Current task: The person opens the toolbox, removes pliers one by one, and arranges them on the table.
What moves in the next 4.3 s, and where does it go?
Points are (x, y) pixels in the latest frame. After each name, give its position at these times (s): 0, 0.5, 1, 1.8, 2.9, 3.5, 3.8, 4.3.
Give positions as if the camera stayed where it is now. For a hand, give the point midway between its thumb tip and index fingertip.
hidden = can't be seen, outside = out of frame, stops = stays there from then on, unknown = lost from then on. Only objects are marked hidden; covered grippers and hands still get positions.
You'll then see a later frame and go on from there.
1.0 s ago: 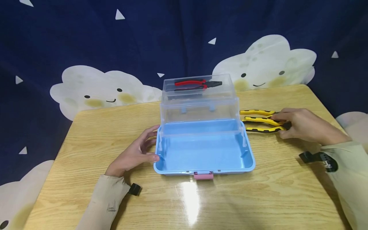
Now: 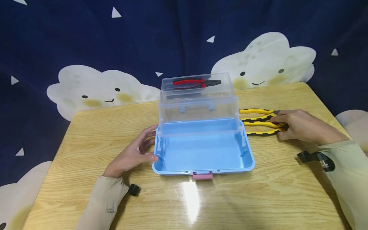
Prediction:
right hand: (275, 129) (276, 128) (276, 128) (275, 128) (250, 104) (221, 87) (213, 82) (202, 81)

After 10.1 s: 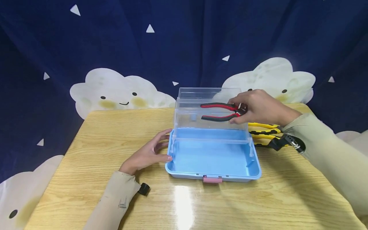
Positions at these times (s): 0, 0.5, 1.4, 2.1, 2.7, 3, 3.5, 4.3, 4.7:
red and black pliers: (228, 112) (234, 123) (254, 138) (271, 138) (280, 137) (281, 141) (280, 147) (280, 154) (280, 155)
right hand: (230, 115) (235, 127) (256, 143) (273, 144) (282, 141) (285, 143) (284, 149) (282, 158) (280, 157)

